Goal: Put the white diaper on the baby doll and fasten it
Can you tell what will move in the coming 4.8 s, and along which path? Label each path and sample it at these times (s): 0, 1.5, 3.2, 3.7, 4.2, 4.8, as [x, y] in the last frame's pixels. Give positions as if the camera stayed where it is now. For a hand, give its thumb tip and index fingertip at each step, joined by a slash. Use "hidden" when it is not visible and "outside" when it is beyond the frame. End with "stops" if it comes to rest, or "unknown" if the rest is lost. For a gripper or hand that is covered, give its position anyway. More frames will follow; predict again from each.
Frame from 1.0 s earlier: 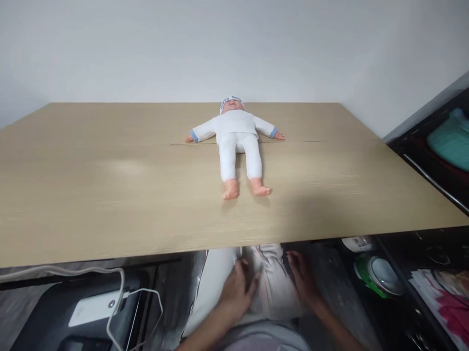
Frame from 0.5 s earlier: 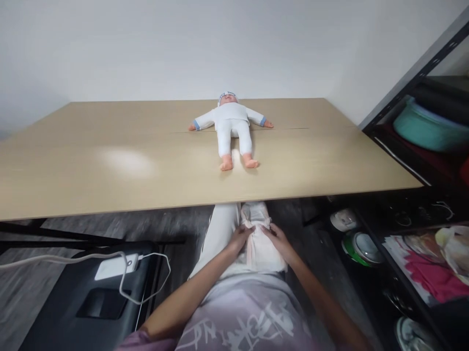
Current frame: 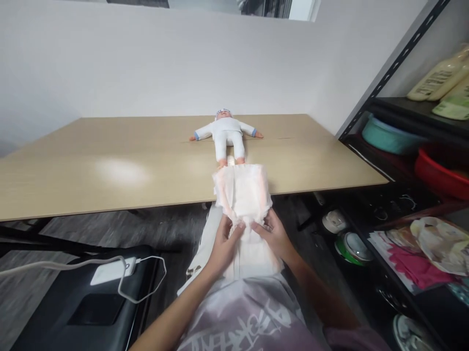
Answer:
baby doll in white outfit: [228, 133] [228, 133] [222, 127] [221, 124] [221, 124] [223, 131]
white disposable diaper: [248, 220] [238, 196] hidden hidden [223, 147] [223, 147]
left hand: [244, 222]/[241, 209] [225, 168]/[238, 155] [234, 125]/[232, 118] [233, 123]/[232, 116] [231, 130]/[231, 123] [207, 164]/[213, 157]
right hand: [251, 223]/[254, 209] [230, 191]/[224, 176] unknown

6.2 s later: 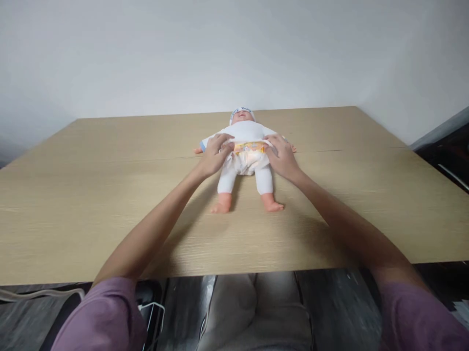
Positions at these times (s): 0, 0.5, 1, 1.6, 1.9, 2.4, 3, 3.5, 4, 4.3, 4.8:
white disposable diaper: [249, 158] [246, 159] [249, 166] [250, 171] stops
left hand: [233, 144]/[234, 145] [232, 145]/[230, 147] [233, 135]/[229, 138] [272, 166]/[266, 156] [269, 166]/[265, 155] [266, 170]/[263, 150] [219, 174]/[213, 169] [216, 159]/[210, 170] [229, 142]/[232, 162] [236, 154]/[229, 153] [244, 196]/[238, 205]
right hand: [264, 145]/[259, 145] [257, 141]/[257, 145] [279, 151]/[279, 156] [279, 167]/[285, 169] [288, 163]/[292, 170] [261, 158]/[262, 158] [261, 169]/[253, 157] [230, 165]/[232, 161] [231, 156]/[227, 151] [237, 154]/[230, 147] [261, 203]/[258, 205]

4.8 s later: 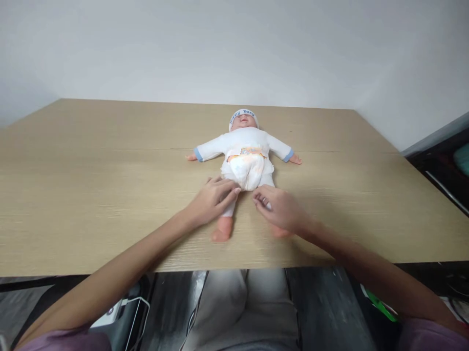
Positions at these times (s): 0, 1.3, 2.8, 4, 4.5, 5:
baby doll in white outfit: [246, 159] [246, 159] [246, 159] [246, 159] [246, 161] [301, 268]
left hand: [240, 192]/[233, 201] [240, 184]/[234, 183] [241, 181]/[236, 182] [230, 169]/[233, 151] [222, 151]/[214, 140] [230, 264]/[211, 236]
right hand: [257, 199]/[254, 201] [249, 194]/[252, 190] [251, 193]/[254, 186] [272, 155]/[260, 149] [268, 147]/[269, 141] [304, 194]/[296, 184]

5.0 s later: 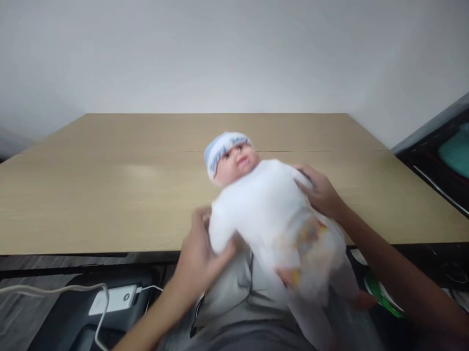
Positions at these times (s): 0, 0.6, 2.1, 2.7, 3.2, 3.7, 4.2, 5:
baby doll in white outfit: [289, 239] outside outside [275, 350] outside outside outside outside
white disposable diaper: [309, 255] [309, 255] outside hidden hidden hidden [276, 273] [276, 273]
left hand: [232, 237]/[216, 216] outside outside/[327, 348] outside/[327, 339] outside outside outside [232, 320]/[215, 279]
right hand: [291, 181]/[286, 175] [279, 318]/[270, 298] outside unknown

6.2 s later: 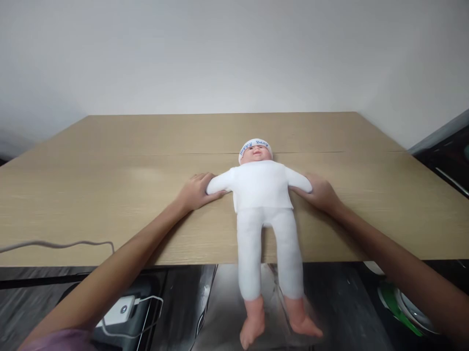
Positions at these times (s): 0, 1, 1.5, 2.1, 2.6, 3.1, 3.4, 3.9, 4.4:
baby doll in white outfit: [264, 207] [253, 150] stops
white disposable diaper: [287, 292] [287, 292] [287, 292] [284, 300] [289, 323] [266, 316] [268, 308] [266, 298] [269, 290]
left hand: [225, 192]/[217, 182] [218, 151]/[212, 141] [234, 189]/[234, 173] [276, 293]/[270, 291] [291, 326]/[287, 317] [270, 333]/[263, 297] [265, 307]/[259, 284] [266, 299]/[257, 288] [262, 298]/[252, 279]
right hand: [292, 186]/[298, 185] [280, 146]/[284, 134] [285, 164]/[292, 143] [290, 274]/[290, 264] [292, 306]/[284, 291] [274, 326]/[273, 297] [279, 296]/[281, 294] [314, 239]/[313, 230] [252, 263]/[249, 232]

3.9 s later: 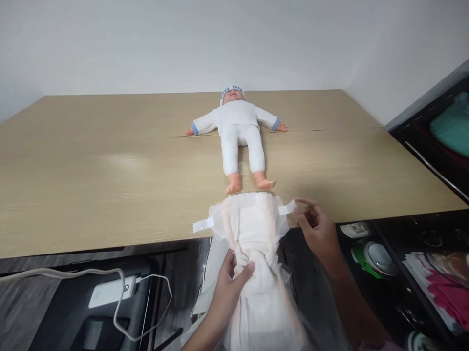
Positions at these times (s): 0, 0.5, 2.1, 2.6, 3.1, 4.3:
baby doll in white outfit: [238, 126] [238, 126] [235, 114] [232, 110] [233, 123] [234, 124]
white disposable diaper: [254, 259] [256, 253] [246, 201] [241, 180] [237, 161] [237, 161]
left hand: [253, 260]/[247, 254] [251, 260]/[242, 247] [252, 125]/[262, 108] [247, 117]/[251, 96] [247, 152]/[255, 136] [210, 176]/[223, 167]
right hand: [296, 208]/[295, 201] [241, 232]/[237, 207] [231, 179]/[225, 162] unknown

